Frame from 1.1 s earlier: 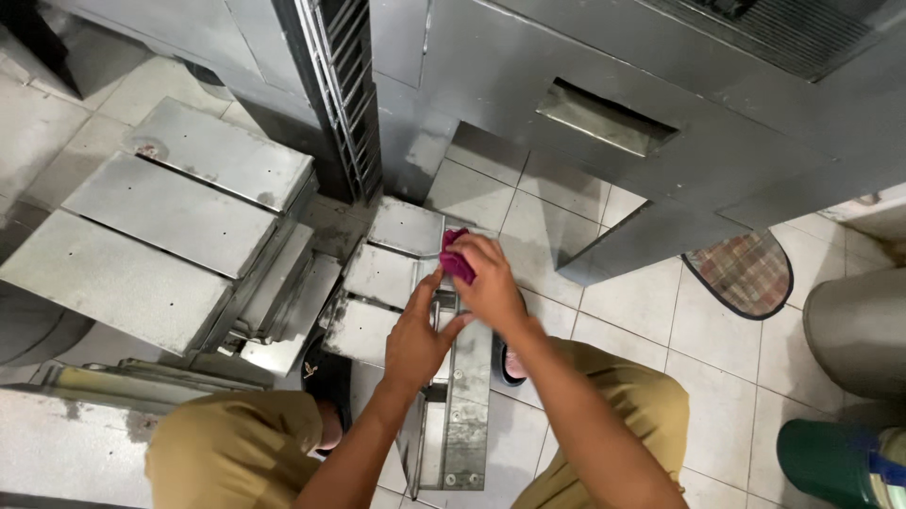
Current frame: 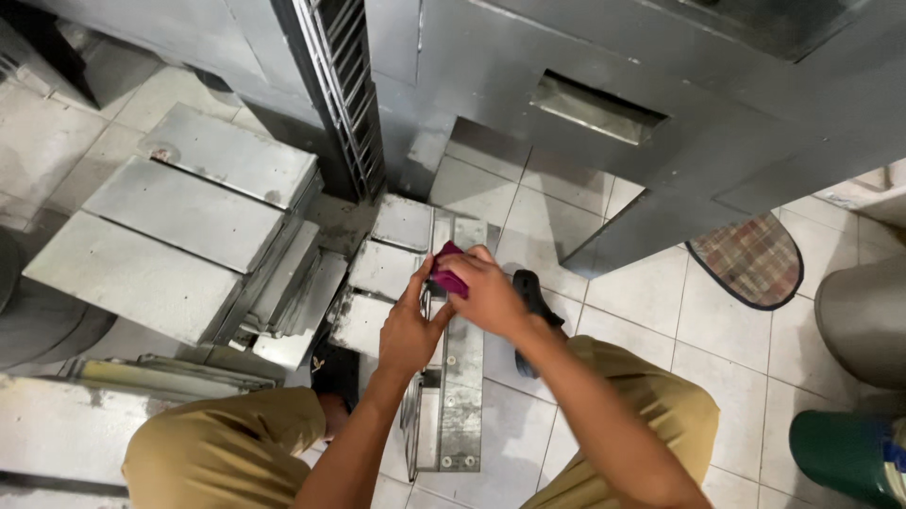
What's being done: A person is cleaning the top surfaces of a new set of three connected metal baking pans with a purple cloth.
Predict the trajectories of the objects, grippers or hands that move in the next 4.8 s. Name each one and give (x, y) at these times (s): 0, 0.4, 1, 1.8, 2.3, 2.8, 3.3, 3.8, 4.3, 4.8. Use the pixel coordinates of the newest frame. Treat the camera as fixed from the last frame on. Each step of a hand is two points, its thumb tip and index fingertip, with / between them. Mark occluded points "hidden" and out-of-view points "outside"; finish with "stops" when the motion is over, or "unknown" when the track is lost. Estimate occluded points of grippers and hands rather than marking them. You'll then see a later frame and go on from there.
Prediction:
purple cloth: (449, 270) (454, 278) (447, 240) (467, 243) (446, 242) (450, 274) (444, 268) (466, 244) (454, 221) (459, 227)
left hand: (455, 305)/(430, 259) (457, 305)/(430, 258) (465, 302)/(434, 257) (461, 304)/(430, 258) (451, 287)/(432, 257) (433, 281)/(436, 257) (433, 281)/(432, 264) (439, 287)/(436, 260) stops
right hand: (454, 286)/(442, 266) (457, 295)/(448, 275) (446, 253)/(440, 232) (472, 265)/(460, 236) (451, 256)/(442, 245) (455, 288)/(445, 279) (449, 283)/(442, 273) (469, 272)/(460, 256) (459, 240)/(456, 237) (466, 243)/(452, 229)

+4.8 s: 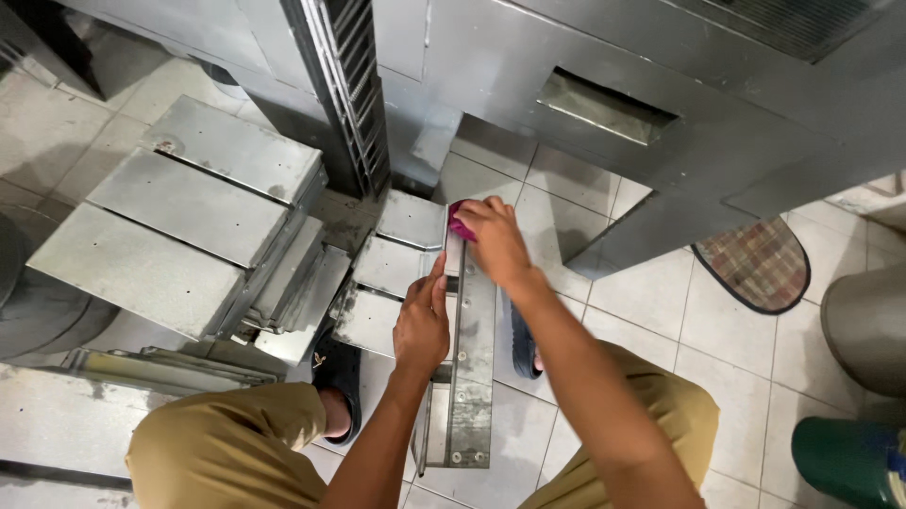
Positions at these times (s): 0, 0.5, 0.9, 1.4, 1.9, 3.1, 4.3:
purple cloth: (462, 222) (458, 221) (459, 234) (461, 247) (466, 238) (483, 213) (465, 290)
right hand: (469, 238)/(455, 224) (466, 243)/(450, 222) (465, 257)/(452, 243) (468, 274)/(456, 251) (464, 266)/(460, 246) (474, 235)/(478, 208) (464, 312)/(457, 281)

